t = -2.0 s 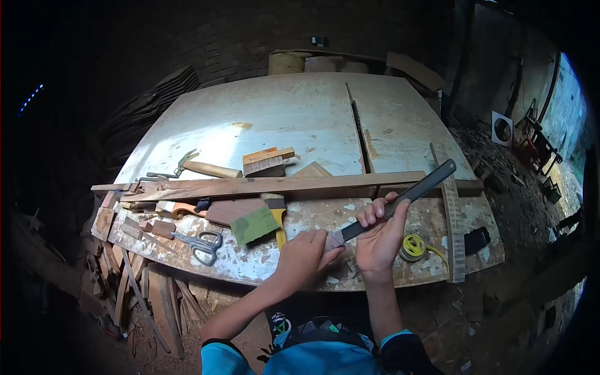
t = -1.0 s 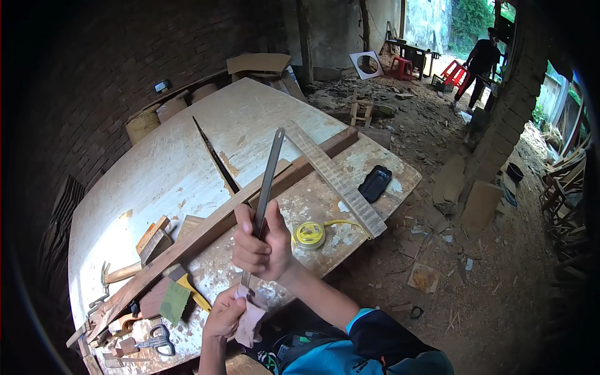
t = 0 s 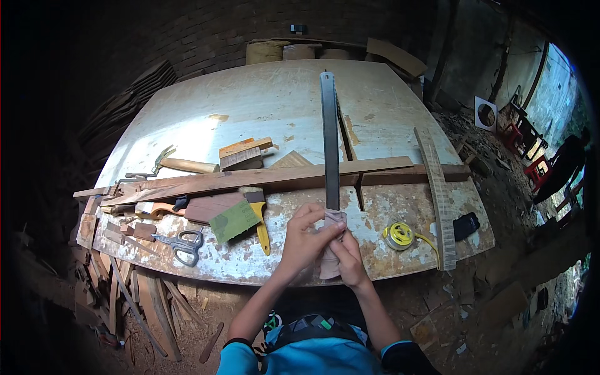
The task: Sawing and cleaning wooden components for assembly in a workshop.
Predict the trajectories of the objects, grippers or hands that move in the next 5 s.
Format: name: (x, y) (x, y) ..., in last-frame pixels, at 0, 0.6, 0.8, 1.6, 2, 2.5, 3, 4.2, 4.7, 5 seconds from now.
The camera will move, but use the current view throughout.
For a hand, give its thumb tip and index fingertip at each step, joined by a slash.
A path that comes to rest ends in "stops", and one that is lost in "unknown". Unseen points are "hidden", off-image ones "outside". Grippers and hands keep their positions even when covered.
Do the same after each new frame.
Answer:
dark metal saw blade: (331, 155) (339, 163) (333, 171) (299, 223) (347, 184) (387, 172) (359, 162) (357, 156) (368, 182) (381, 175)
pale pink cloth: (333, 239) (352, 237) (358, 228) (315, 269) (354, 234) (386, 226) (365, 202) (371, 199) (384, 228) (388, 232)
long tapered wooden plank: (262, 176) (262, 176) (262, 176) (262, 176) (262, 176) (245, 179) stops
left hand: (338, 222)/(336, 217) (346, 214)/(349, 222) (331, 171)/(337, 162) (252, 148)/(273, 153) (303, 133)/(305, 129) (312, 184)/(306, 163) (354, 189)/(339, 165) (356, 188)/(342, 169) (356, 189)/(342, 169) (349, 166)/(343, 139)
right hand: (332, 239)/(323, 224) (347, 231)/(340, 231) (353, 234)/(355, 228) (313, 282)/(317, 268) (351, 238)/(361, 214) (385, 224)/(395, 199) (366, 205)/(370, 181) (371, 196)/(371, 172) (383, 232)/(382, 206) (383, 239)/(393, 217)

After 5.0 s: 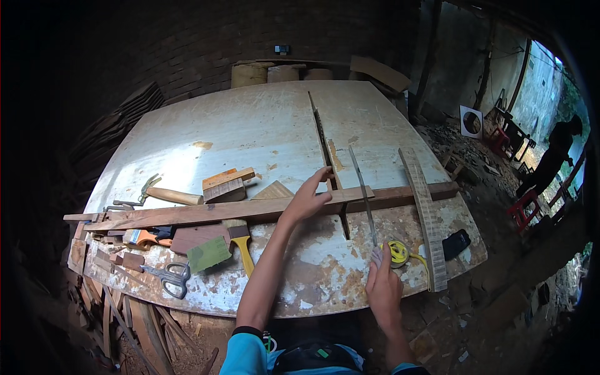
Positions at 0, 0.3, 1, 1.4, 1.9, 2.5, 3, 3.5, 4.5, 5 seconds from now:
dark metal saw blade: (367, 203) (331, 212) (325, 218) (359, 202) (346, 195) (341, 184) (347, 189) (345, 188) (340, 185) (356, 213)
pale pink cloth: (376, 260) (350, 261) (345, 264) (366, 245) (357, 237) (354, 226) (363, 236) (357, 234) (356, 223) (372, 253)
left hand: (333, 195)/(327, 168) (328, 179)/(315, 152) (295, 156)/(303, 158) (330, 194)/(320, 172) (338, 217)/(319, 199) (340, 218)/(322, 195) (341, 217)/(325, 196) (340, 218)/(323, 196) (339, 216)/(320, 197) (343, 217)/(325, 197)
right hand: (371, 267)/(380, 245) (350, 272)/(353, 251) (346, 276)/(349, 254) (366, 247)/(371, 222) (358, 243)/(360, 218) (356, 229)/(357, 205) (363, 239)/(362, 217) (360, 242)/(362, 219) (357, 231)/(364, 232) (369, 254)/(374, 253)

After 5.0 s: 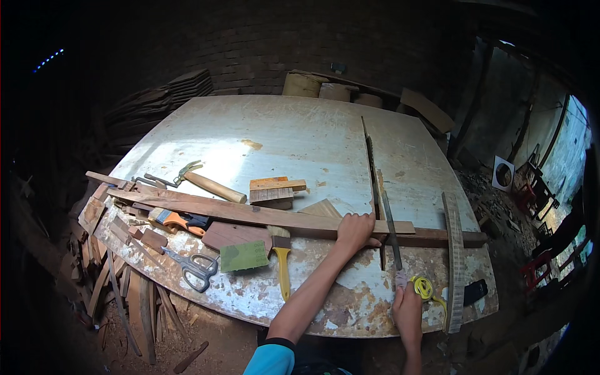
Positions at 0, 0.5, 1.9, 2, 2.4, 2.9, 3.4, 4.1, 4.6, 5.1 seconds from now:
dark metal saw blade: (395, 242) (396, 241) (393, 197) (389, 209) (390, 224) (392, 199) (402, 231) (389, 234) (386, 221) (389, 229)
pale pink cloth: (401, 282) (405, 281) (391, 231) (387, 244) (389, 264) (392, 236) (402, 271) (390, 270) (387, 253) (394, 265)
long tapered wooden plank: (261, 215) (257, 212) (274, 210) (268, 209) (264, 210) (259, 210) (266, 219) (265, 221) (257, 219) (258, 215)
left hand: (378, 243)/(365, 221) (379, 234)/(365, 218) (383, 217)/(379, 214) (379, 216)/(375, 213) (382, 218)/(376, 215) (384, 218)/(378, 215) (377, 231)/(375, 223) (376, 242)/(366, 222) stops
right hand: (399, 283)/(403, 283) (407, 287)/(408, 287) (387, 245)/(393, 245) (382, 258)/(389, 258) (387, 272)/(392, 272) (389, 245)/(393, 248) (400, 280)/(405, 276) (389, 273)/(393, 271) (389, 263)/(393, 262) (392, 270)/(397, 269)

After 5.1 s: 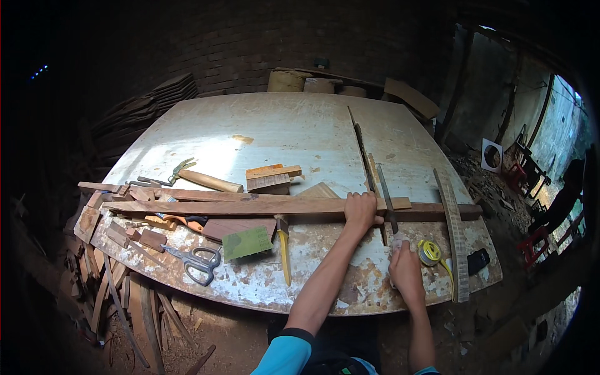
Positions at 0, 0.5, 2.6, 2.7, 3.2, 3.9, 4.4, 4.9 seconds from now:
dark metal saw blade: (390, 209) (391, 191) (392, 205) (388, 192) (388, 207) (386, 194) (387, 204) (389, 189)
pale pink cloth: (397, 244) (395, 221) (386, 261) (388, 234) (388, 251) (388, 232) (389, 244) (390, 226)
right hand: (397, 249)/(401, 248) (395, 230)/(399, 230) (389, 251)/(398, 226) (390, 236)/(397, 213) (392, 242)/(396, 220) (393, 239)/(397, 218) (391, 245)/(395, 223) (392, 236)/(398, 214)

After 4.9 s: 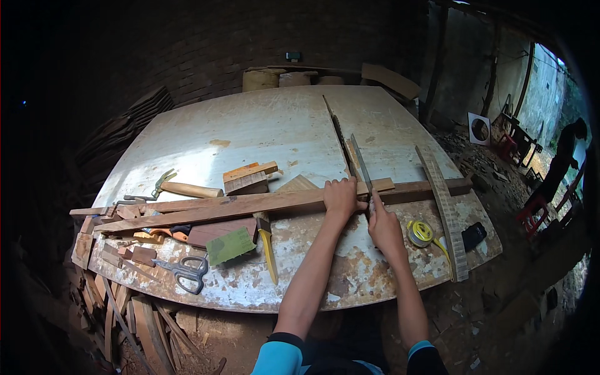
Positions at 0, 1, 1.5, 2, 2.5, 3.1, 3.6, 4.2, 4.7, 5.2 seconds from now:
dark metal saw blade: (366, 173) (372, 198) (363, 171) (363, 176) (362, 180) (368, 182) (361, 166) (371, 203) (369, 175) (368, 190)
pale pink cloth: (372, 211) (380, 243) (370, 204) (371, 204) (373, 222) (377, 213) (370, 195) (378, 237) (378, 207) (375, 222)
right hand: (375, 221)/(379, 197) (378, 236)/(381, 211) (375, 213)/(377, 189) (374, 199)/(374, 183) (379, 222)/(380, 198) (378, 225)/(383, 225) (372, 206)/(378, 207) (378, 240)/(385, 240) (377, 220)/(383, 218) (372, 224)/(378, 221)

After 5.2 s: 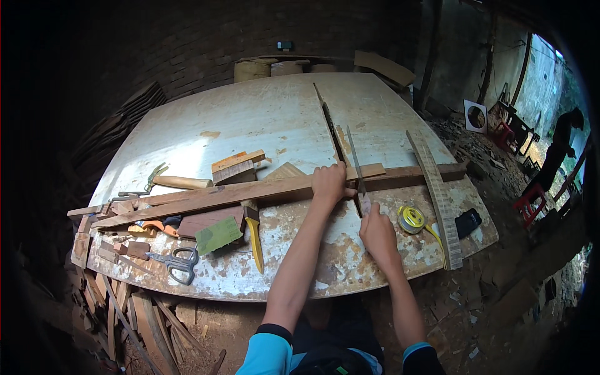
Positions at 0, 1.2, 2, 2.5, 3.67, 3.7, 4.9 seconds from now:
dark metal saw blade: (359, 172) (357, 151) (355, 190) (357, 153) (357, 154) (357, 150) (356, 166)
pale pink cloth: (367, 206) (367, 183) (364, 226) (367, 184) (364, 189) (363, 182) (369, 197)
right hand: (363, 208)/(370, 204) (368, 197)/(374, 194) (368, 225)/(375, 223) (366, 196)/(372, 197) (364, 196)/(369, 199) (364, 195)/(369, 197) (369, 205)/(374, 204)

